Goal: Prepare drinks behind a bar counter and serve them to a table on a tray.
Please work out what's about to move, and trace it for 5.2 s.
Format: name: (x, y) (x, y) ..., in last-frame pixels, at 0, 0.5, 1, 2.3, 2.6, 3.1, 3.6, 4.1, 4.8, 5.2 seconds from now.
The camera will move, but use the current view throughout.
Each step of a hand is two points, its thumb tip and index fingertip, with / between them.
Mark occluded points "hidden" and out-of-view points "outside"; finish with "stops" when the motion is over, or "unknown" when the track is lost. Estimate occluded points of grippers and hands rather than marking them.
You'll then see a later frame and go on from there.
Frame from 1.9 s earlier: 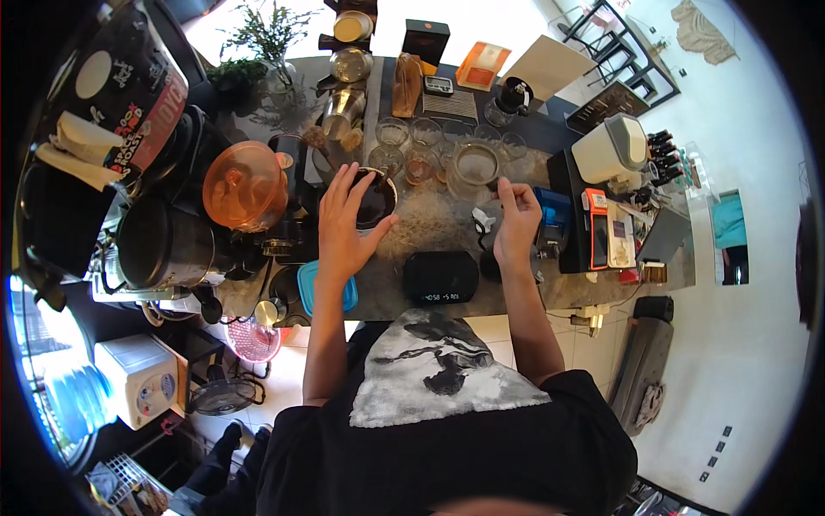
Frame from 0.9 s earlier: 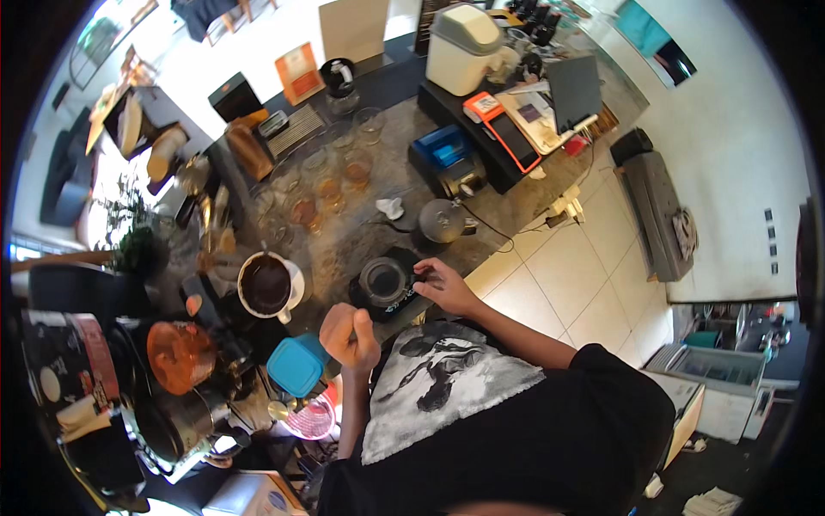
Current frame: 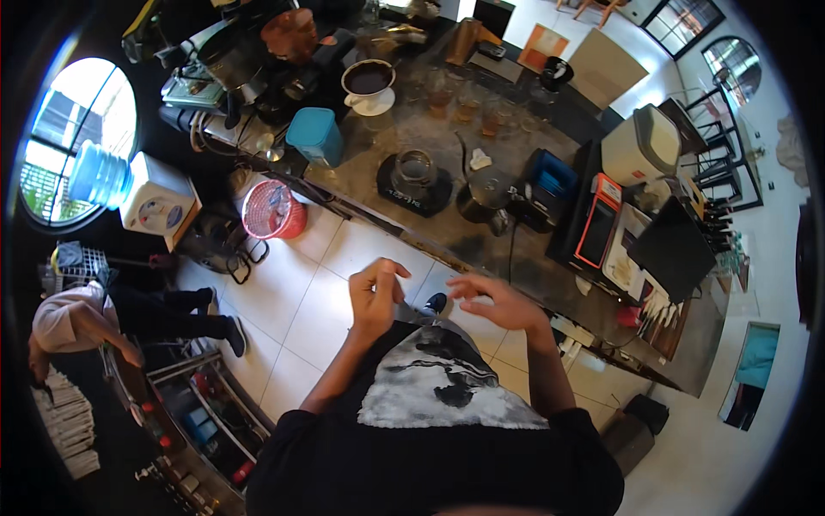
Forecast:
white coffee dripper: (369, 85) (369, 85) (369, 85) (369, 85) (369, 85) (383, 87) (410, 103) (433, 157) (430, 150) (421, 140)
left hand: (389, 261)/(405, 279) (397, 233)/(418, 218) (436, 153)/(462, 169) (335, 129)/(330, 135) (380, 108)/(367, 56) (387, 107)/(391, 52) (405, 130)/(433, 67) (419, 183)/(464, 132) (416, 187)/(454, 122) (411, 207)/(410, 198)
right hand: (461, 306)/(449, 286) (519, 212)/(518, 223) (536, 206)/(529, 220) (437, 163)/(441, 153) (413, 135)/(432, 102) (425, 177)/(453, 158) (447, 188)/(470, 175) (458, 191)/(473, 182) (447, 183)/(467, 174) (461, 241)/(469, 230)

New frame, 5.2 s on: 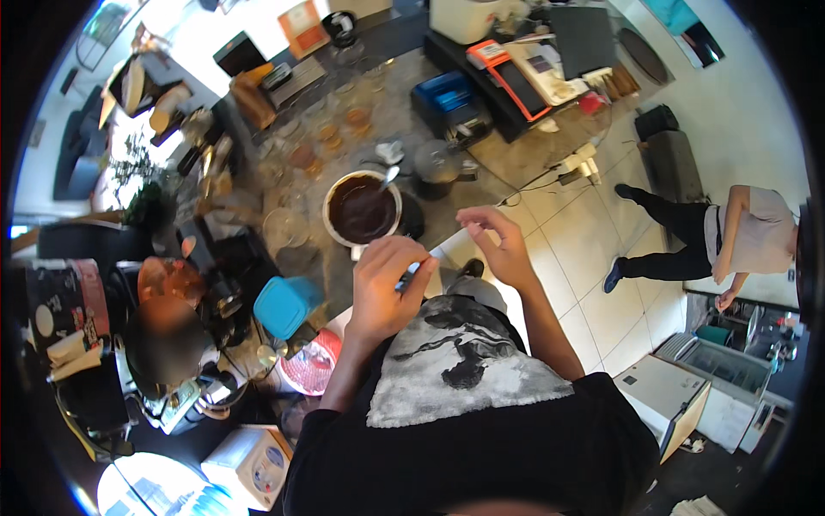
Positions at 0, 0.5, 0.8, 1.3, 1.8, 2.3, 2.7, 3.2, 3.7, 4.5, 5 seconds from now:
round dark serving tray: (642, 55) (642, 55) (642, 55) (642, 55) (642, 55) (625, 56) (632, 63) (668, 185) (666, 292) (526, 374) (521, 353)
left hand: (432, 262)/(424, 259) (639, 266)/(630, 261) (690, 267)/(688, 258) (741, 102)/(768, 166) (731, 81)/(744, 98) (720, 79)/(718, 77) (669, 117)/(669, 122) (655, 237)/(635, 225) (629, 363)/(611, 356) (534, 421)/(510, 410) (526, 402)/(502, 389)
right hand: (473, 225)/(464, 212) (602, 248)/(601, 239) (639, 240)/(637, 231) (655, 175)/(651, 171) (644, 105)/(638, 106) (635, 84)/(634, 87) (654, 86)/(649, 82) (641, 148)/(626, 145) (567, 165)/(566, 169) (324, 128)/(304, 90) (334, 126)/(304, 87)

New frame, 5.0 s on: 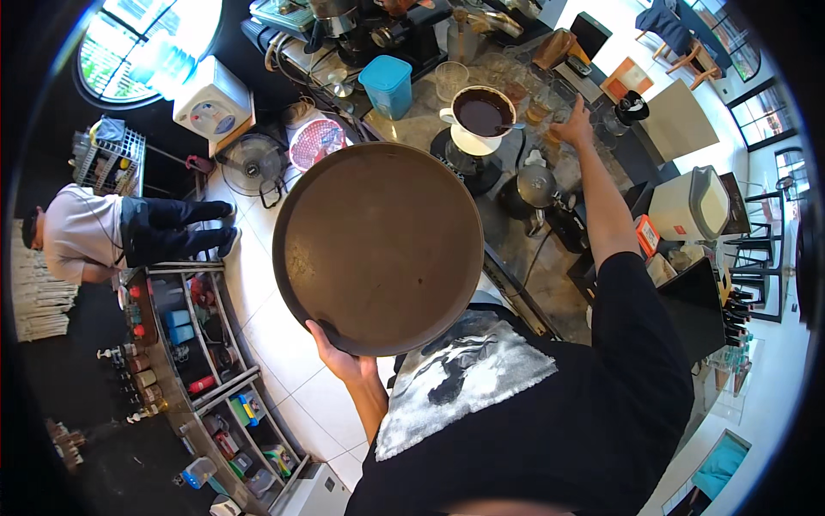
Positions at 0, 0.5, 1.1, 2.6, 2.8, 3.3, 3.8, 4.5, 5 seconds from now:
round dark serving tray: (378, 249) (399, 263) (406, 266) (389, 245) (387, 244) (385, 242) (377, 259) (373, 267) (386, 247)
glass with amber drink: (557, 133) (581, 119) (425, 172) (337, 173) (342, 170) (340, 167) (322, 178) (314, 191) (324, 179)
glass with yellowish drink: (538, 111) (538, 111) (538, 111) (538, 111) (538, 112) (565, 75) (456, 183) (388, 213) (393, 181)
left hand: (307, 323)/(321, 298) (321, 328)/(332, 300) (335, 322)/(345, 292) (323, 328)/(329, 297) (325, 325)/(333, 294) (323, 320)/(331, 289) (320, 340)/(324, 306) (328, 351)/(330, 315) (326, 337)/(331, 302)
right hand: (552, 125)/(581, 95) (574, 110)/(604, 79) (433, 197)/(392, 124) (527, 108)/(543, 77) (527, 107)/(543, 77) (553, 61)/(580, 35) (438, 181)/(407, 101) (389, 231)/(357, 178) (408, 197)/(383, 140)

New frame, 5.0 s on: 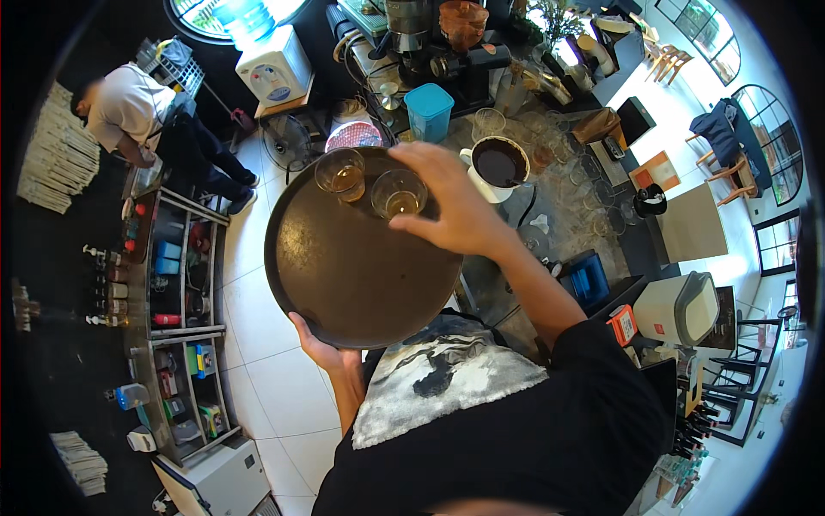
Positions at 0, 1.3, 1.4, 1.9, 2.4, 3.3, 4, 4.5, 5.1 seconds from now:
round dark serving tray: (365, 248) (361, 251) (363, 249) (374, 261) (408, 287) (518, 348) (601, 443) (647, 441) (693, 391)
glass with amber drink: (342, 175) (349, 178) (351, 175) (366, 177) (450, 210) (582, 339) (627, 467) (670, 447) (711, 381)
glass with yellowish drink: (400, 197) (410, 200) (410, 199) (451, 229) (495, 265) (553, 387) (582, 486) (639, 468) (694, 406)
glass with reddish-brown drink: (541, 155) (570, 134) (577, 122) (381, 245) (406, 289) (524, 342) (594, 447) (644, 437) (689, 385)
left hand: (291, 314)/(307, 285) (289, 310)/(307, 284) (290, 308)/(309, 282) (289, 305)/(310, 280) (308, 299)/(338, 281) (472, 280)/(494, 298) (618, 384)/(613, 405) (659, 397)/(654, 409) (692, 362)/(690, 367)
right hand: (402, 214)/(395, 156) (561, 142)/(580, 105) (566, 128)/(591, 89) (391, 274)/(343, 191) (404, 319)/(390, 255) (529, 437)/(548, 445) (563, 503)/(563, 506) (628, 479)/(629, 484) (687, 421)/(689, 421)

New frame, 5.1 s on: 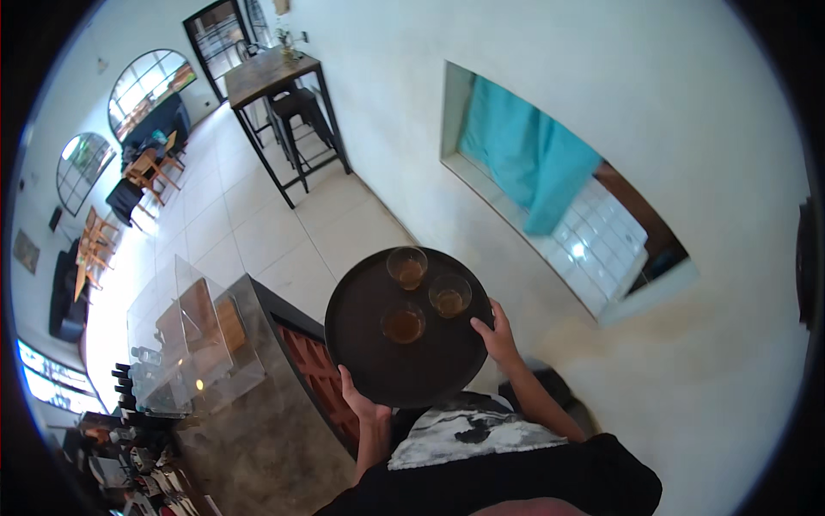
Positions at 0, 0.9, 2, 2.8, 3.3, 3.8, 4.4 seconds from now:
round dark serving tray: (409, 326) (309, 156) (262, 100) (258, 105) stops
glass with amber drink: (407, 268) (294, 120) (253, 79) (245, 78) (249, 73) (257, 71) (253, 64)
glass with yellowish drink: (450, 295) (324, 125) (270, 79) (265, 84) (266, 90) (268, 87) (260, 78)
glass with reddish-brown drink: (402, 322) (302, 155) (261, 98) (256, 104) stops
left hand: (339, 367)/(359, 347) (269, 187)/(279, 179) (240, 117)/(245, 115) (237, 119)/(243, 119) stops
right hand: (470, 321)/(478, 299) (351, 142)/(354, 131) (261, 72)/(258, 68) (251, 89)/(236, 84) (249, 83)/(242, 73) (255, 78)/(254, 69) (265, 84)/(251, 91)

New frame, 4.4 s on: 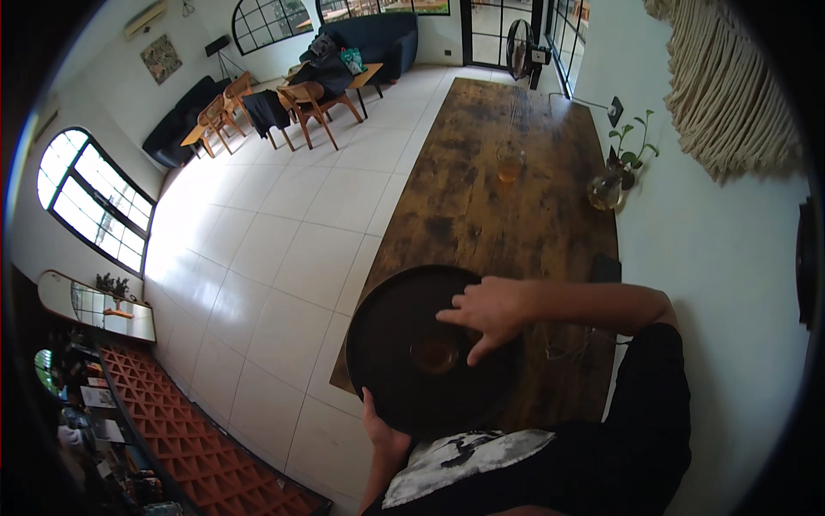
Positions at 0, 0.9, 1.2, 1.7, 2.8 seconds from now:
round dark serving tray: (433, 351) (433, 348) (433, 346) (434, 347) (343, 370)
glass with yellowish drink: (480, 322) (498, 215) stops
glass with reddish-brown drink: (434, 352) (434, 348) (433, 346) (434, 351) (467, 242)
left hand: (364, 386)/(388, 368) (366, 386)/(388, 367) (370, 383)/(391, 368) (370, 382)/(393, 365) (299, 436)/(310, 410)
right hand: (472, 360)/(440, 310) (494, 231)/(484, 195) (493, 223)/(490, 187) (448, 389)/(397, 351) (461, 261)/(452, 224)

